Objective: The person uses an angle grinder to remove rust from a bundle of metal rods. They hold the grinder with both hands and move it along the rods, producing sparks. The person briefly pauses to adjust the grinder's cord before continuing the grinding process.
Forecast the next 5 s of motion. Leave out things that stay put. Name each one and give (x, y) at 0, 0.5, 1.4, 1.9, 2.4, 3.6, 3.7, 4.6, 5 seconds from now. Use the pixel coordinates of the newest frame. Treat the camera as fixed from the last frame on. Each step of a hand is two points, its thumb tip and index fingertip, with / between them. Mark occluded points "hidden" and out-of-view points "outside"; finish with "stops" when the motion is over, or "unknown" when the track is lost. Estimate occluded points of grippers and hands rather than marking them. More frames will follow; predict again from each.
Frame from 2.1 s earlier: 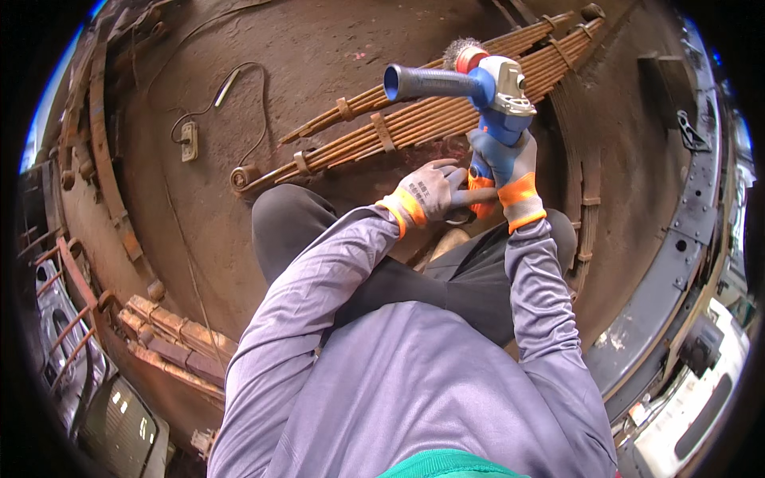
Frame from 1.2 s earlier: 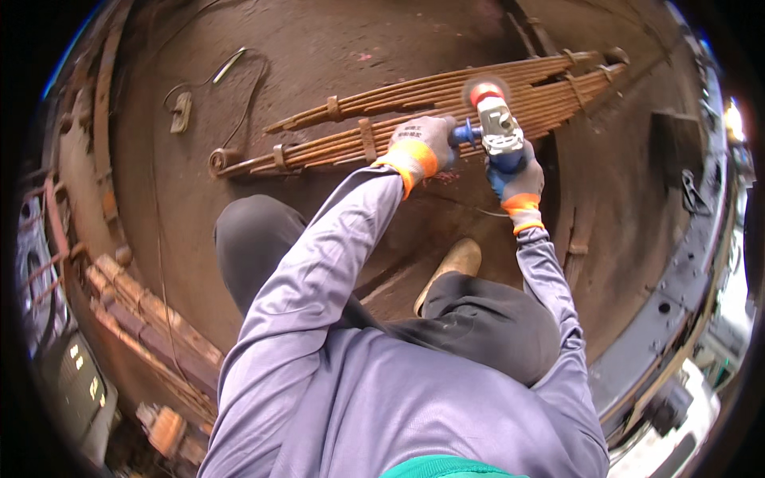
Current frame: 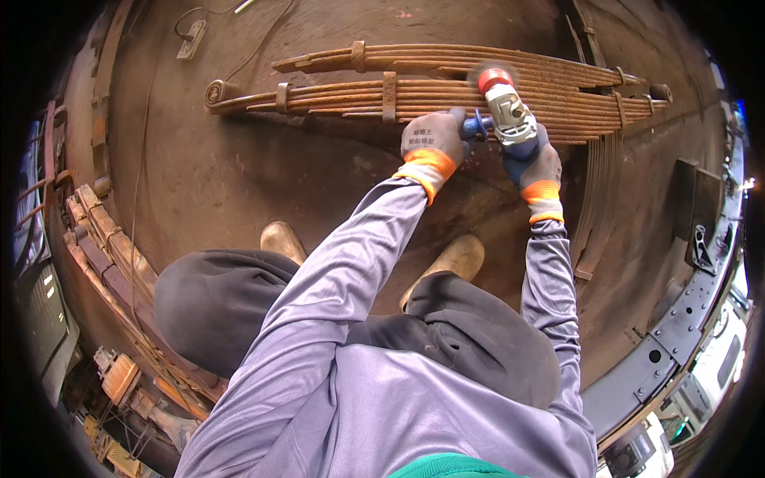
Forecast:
blue and orange angle grinder with wire brush: (513, 122) (495, 121) (501, 121) (500, 125) (491, 123) (489, 119) (485, 119) (484, 121) (478, 117)
left hand: (461, 142)/(454, 126) (446, 146)/(435, 129) (445, 148)/(439, 132) (448, 148)/(438, 135) (439, 140)/(429, 129) (438, 145)/(429, 131) (436, 142)/(428, 130) stops
right hand: (503, 150)/(524, 126) (491, 148)/(509, 123) (494, 152)/(514, 127) (492, 154)/(512, 128) (486, 152)/(505, 125) (482, 152)/(503, 120) (481, 151)/(501, 120) (481, 153)/(498, 121) (478, 152)/(495, 120)

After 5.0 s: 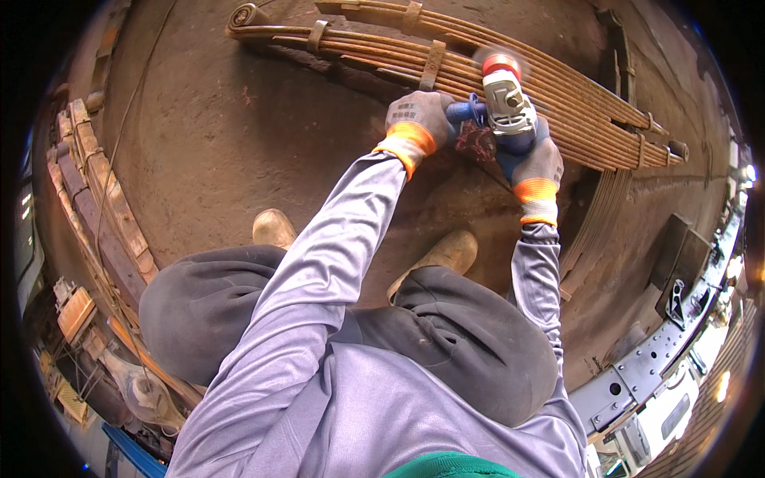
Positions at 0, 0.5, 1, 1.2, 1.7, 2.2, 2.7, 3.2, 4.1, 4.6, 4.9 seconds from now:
blue and orange angle grinder with wire brush: (509, 114) (503, 112) (499, 111) (497, 111) (492, 110) (481, 105) (476, 105) (470, 102) (501, 116) (461, 107) (475, 107)
left hand: (455, 124)/(451, 114) (449, 119)/(443, 114) (446, 120)/(442, 116) (447, 120)/(441, 117) (444, 123)/(439, 117) (435, 120)/(432, 115) (433, 117)/(426, 116) (429, 116)/(421, 113) (452, 127)/(446, 122) (425, 124)/(418, 117) (436, 121)/(429, 115)
right hand: (500, 147)/(525, 122) (493, 146)/(519, 121) (492, 143)/(515, 116) (491, 142)/(514, 115) (484, 142)/(510, 113) (480, 135)/(504, 109) (473, 137)/(498, 106) (472, 136)/(494, 106) (494, 146)/(517, 121) (473, 139)/(493, 112) (474, 140)/(500, 109)

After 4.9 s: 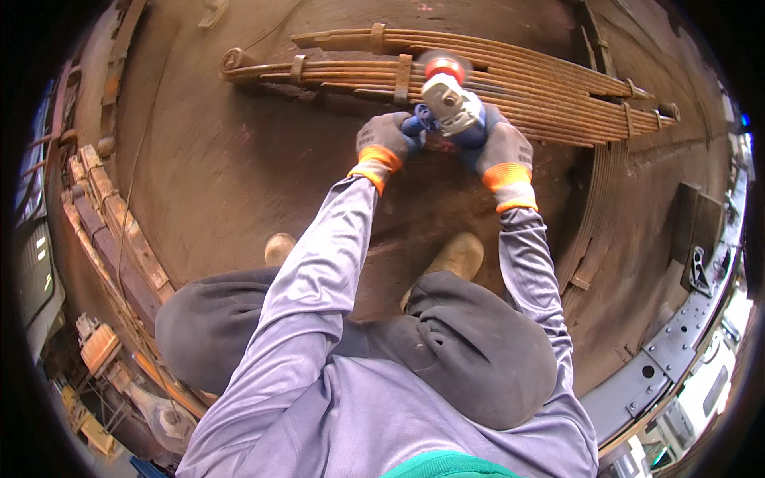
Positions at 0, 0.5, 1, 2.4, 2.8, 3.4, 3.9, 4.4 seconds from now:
left hand: (422, 131)/(415, 127) (419, 133)/(416, 133) (413, 131)/(407, 127) (416, 132)/(408, 130) (417, 135)/(411, 133) (414, 133)/(408, 131) (412, 143)/(406, 138) (409, 142)/(403, 139)
right hand: (458, 142)/(477, 108) (465, 143)/(477, 107) (457, 140)/(471, 109) (458, 140)/(470, 107) (463, 143)/(469, 110) (459, 144)/(467, 114) stops

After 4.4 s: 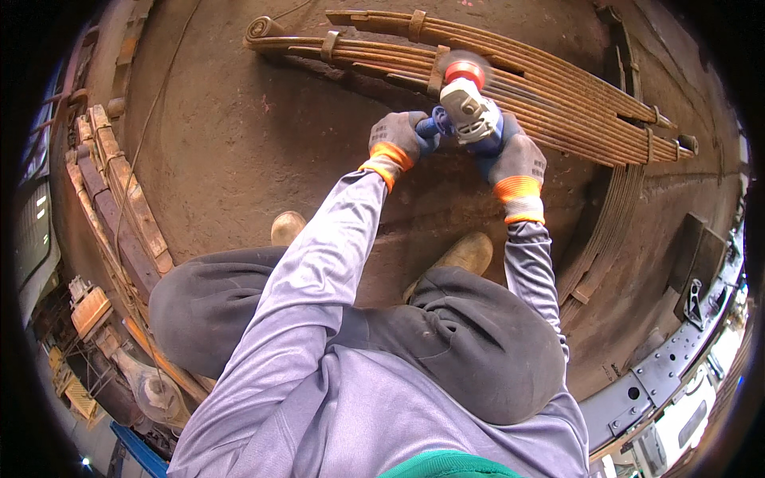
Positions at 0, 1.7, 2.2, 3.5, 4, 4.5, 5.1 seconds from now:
blue and orange angle grinder with wire brush: (473, 117) (484, 121) (497, 128) (492, 129) (513, 138) (521, 142) (541, 152)
left hand: (434, 135)/(428, 130) (441, 137)/(437, 133) (452, 136)/(446, 131) (455, 139)/(447, 133) (473, 145)/(466, 137) (482, 144)/(474, 136) (496, 153)/(489, 143)
right hand: (482, 147)/(495, 115) (480, 151)/(498, 124) (487, 151)/(509, 123) (489, 153)/(509, 125) (508, 161)/(529, 135) (515, 162)/(536, 137) (532, 165)/(550, 144)

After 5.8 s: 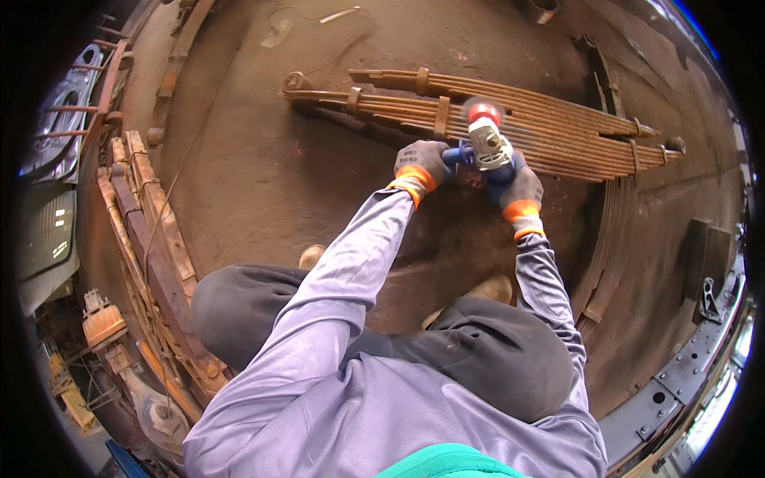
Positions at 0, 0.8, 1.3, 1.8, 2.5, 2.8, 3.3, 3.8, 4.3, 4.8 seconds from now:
blue and orange angle grinder with wire brush: (491, 149) (535, 0) (514, 13) (577, 16) (529, 26) (450, 34) (400, 66) (521, 129) (598, 232) (577, 231)
beige power strip: (276, 33) (276, 33) (276, 33) (276, 33) (256, 43) (247, 49) (220, 132) (232, 127) (242, 169) (246, 173)
black grinder power cord: hidden (408, 154) (406, 134) (321, 108) (283, 165) (273, 232) (321, 226) (272, 247) stops
left hand: (454, 164)/(449, 158) (469, 63)/outside (446, 66)/(466, 33) (246, 173)/(225, 179) (116, 208)/(83, 228) (145, 322)/(131, 347) (189, 346)/(194, 353) (227, 125)/(222, 116) (236, 164)/(230, 159) (446, 220)/(481, 181)
right hand: (489, 176)/(505, 153) outside outside outside (526, 1)/outside (438, 15)/(426, 15) (386, 61)/(380, 63) (516, 129)/(507, 127) (591, 223)/(587, 219) (570, 225)/(564, 220)

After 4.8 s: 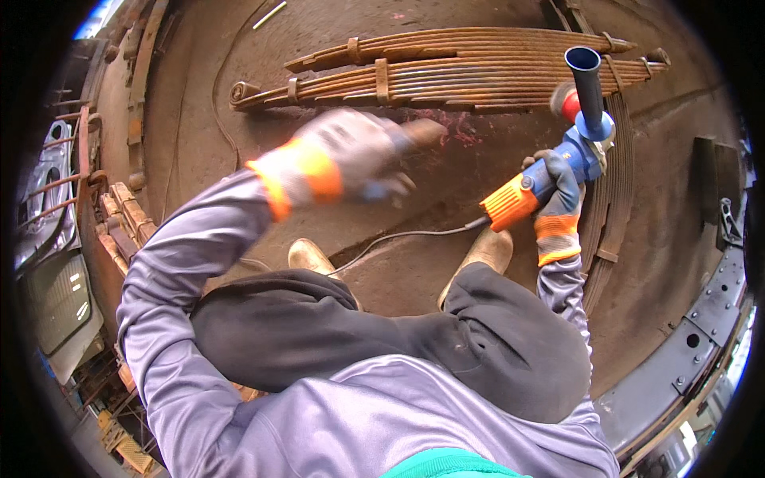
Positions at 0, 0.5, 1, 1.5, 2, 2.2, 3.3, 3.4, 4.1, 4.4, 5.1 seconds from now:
blue and orange angle grinder with wire brush: (562, 165) (561, 172) (574, 131) (533, 111) (530, 114) (528, 111) (500, 120) (499, 120) (492, 118) (486, 119) (475, 122)
left hand: (398, 186)/(426, 134) (490, 231)/(508, 225) (537, 185)/(563, 163) (485, 125)/(475, 118) (477, 128)/(469, 120) (479, 129)/(468, 118) (456, 142)/(446, 139) (454, 142)/(444, 139) (450, 138)/(435, 131) (444, 141)/(427, 132) (434, 144)/(419, 133)
right hand: (551, 160)/(544, 155) (543, 172)/(539, 167) (538, 148)/(548, 140) (529, 131)/(542, 103) (523, 134)/(537, 110) (523, 135)/(535, 110) (497, 140)/(507, 105) (496, 141)/(505, 106) (488, 138)/(499, 107) (484, 137)/(492, 109) (474, 137)/(481, 108)

